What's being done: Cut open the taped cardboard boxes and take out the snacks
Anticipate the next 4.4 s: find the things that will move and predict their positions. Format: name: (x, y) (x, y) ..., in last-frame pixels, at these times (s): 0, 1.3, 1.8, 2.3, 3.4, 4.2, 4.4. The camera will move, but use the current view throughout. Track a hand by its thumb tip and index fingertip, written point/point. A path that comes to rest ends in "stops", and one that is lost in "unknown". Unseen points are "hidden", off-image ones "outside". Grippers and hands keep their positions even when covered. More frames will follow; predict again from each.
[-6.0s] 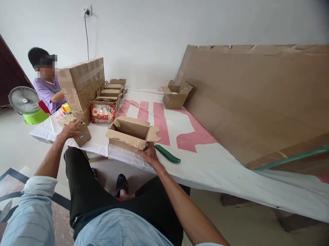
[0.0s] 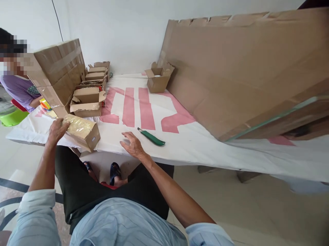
small taped cardboard box: (81, 132) (85, 132) (85, 133) (85, 134) (91, 135) stops
small white and blue sticker: (95, 139) (92, 133) (94, 135) (95, 136) (109, 136) (114, 140) (104, 143)
left hand: (70, 123)/(67, 121) (66, 125)/(70, 123) (67, 125)/(71, 123) (68, 126)/(71, 123) (73, 127)/(73, 123) (94, 135)/(92, 132) (108, 146)/(107, 144)
right hand: (120, 142)/(119, 135) (95, 147)/(96, 131) (90, 150)/(92, 134) (95, 142)/(94, 134) (112, 136)/(108, 137) (112, 135)/(113, 140) (106, 140)/(108, 144)

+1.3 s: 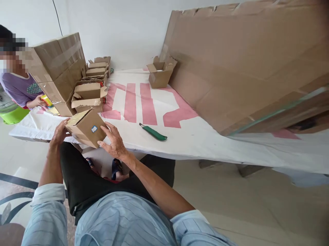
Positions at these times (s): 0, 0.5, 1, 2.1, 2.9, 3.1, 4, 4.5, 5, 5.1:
small taped cardboard box: (86, 128) (87, 128) (87, 129) (93, 131) (96, 129) stops
small white and blue sticker: (94, 128) (96, 131) (97, 131) (111, 131) (116, 133) (107, 136) (104, 138) (67, 129) (55, 120) (56, 118)
left hand: (68, 121)/(71, 119) (69, 122)/(72, 119) (69, 122)/(72, 119) (74, 123)/(75, 119) (96, 130)/(94, 127) (110, 140)/(110, 138) (107, 138)/(106, 140) (69, 129)/(68, 132) (57, 121)/(57, 122) (57, 120)/(58, 121)
right hand: (97, 142)/(98, 127) (92, 146)/(94, 129) (97, 138)/(95, 130) (114, 131)/(110, 132) (115, 129)/(115, 135) (108, 134)/(110, 139) (104, 136)/(107, 140) (128, 128)/(128, 131) (127, 135)/(127, 138) (127, 136)/(127, 139)

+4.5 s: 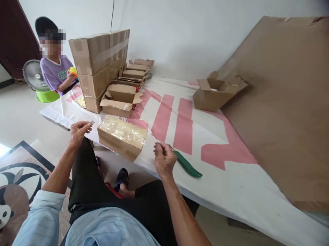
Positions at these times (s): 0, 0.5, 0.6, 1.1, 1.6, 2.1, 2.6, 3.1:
small taped cardboard box: (122, 137) (122, 137) (122, 137) (125, 136) (126, 140) (125, 140) (141, 140) (146, 146)
small white and blue sticker: (92, 123) (81, 108) (82, 107) hidden hidden hidden hidden hidden
left hand: (93, 123)/(91, 125) (82, 109)/(82, 110) (82, 108)/(83, 109) (88, 108)/(88, 108) (89, 111)/(88, 109) (89, 120)/(89, 119) (115, 132)/(113, 123) (132, 149)/(133, 134)
right hand: (157, 144)/(155, 146) (151, 149)/(149, 152) (151, 150)/(149, 153) (150, 150)/(149, 154) (150, 150)/(148, 154) (146, 154)/(151, 144) (152, 150)/(155, 137) (168, 148)/(160, 139)

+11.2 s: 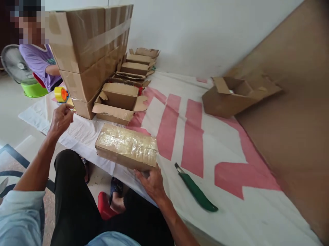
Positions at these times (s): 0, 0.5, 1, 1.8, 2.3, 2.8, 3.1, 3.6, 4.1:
small taped cardboard box: (127, 148) (127, 142) (139, 149) (143, 165) (140, 162) (139, 164) (140, 165) (137, 172) (137, 173)
green utility knife: (196, 190) (196, 190) (196, 190) (196, 190) (196, 190) (196, 190) (196, 190) (196, 190) (188, 177)
left hand: (73, 111)/(74, 111) (107, 150)/(111, 122) (118, 160)/(112, 133) (122, 185)/(117, 163) (111, 162)/(111, 162) (110, 164)/(116, 153) (113, 163)/(118, 154) (113, 168)/(118, 154) (110, 172)/(120, 154)
right hand: (135, 168)/(139, 162) (137, 163)/(141, 154) (149, 163)/(157, 150) (152, 176)/(161, 159) (153, 174)/(157, 159) (150, 182)/(156, 166) (152, 182)/(156, 170) (168, 184)/(168, 172) (188, 183)/(187, 179)

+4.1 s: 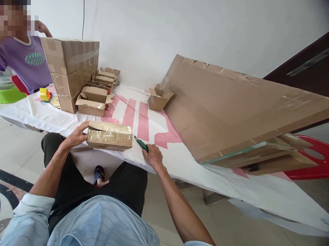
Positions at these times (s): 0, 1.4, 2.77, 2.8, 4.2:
green utility knife: (143, 145) (120, 124) (152, 121) (152, 121) (127, 124)
left hand: (94, 137)/(99, 126) (92, 138)/(99, 128) (99, 128)/(100, 122) (99, 128)/(100, 122) (92, 137)/(101, 126)
right hand: (144, 150)/(144, 148) (120, 125)/(124, 128) (151, 117)/(160, 124) (151, 117)/(161, 125) (127, 120)/(133, 128)

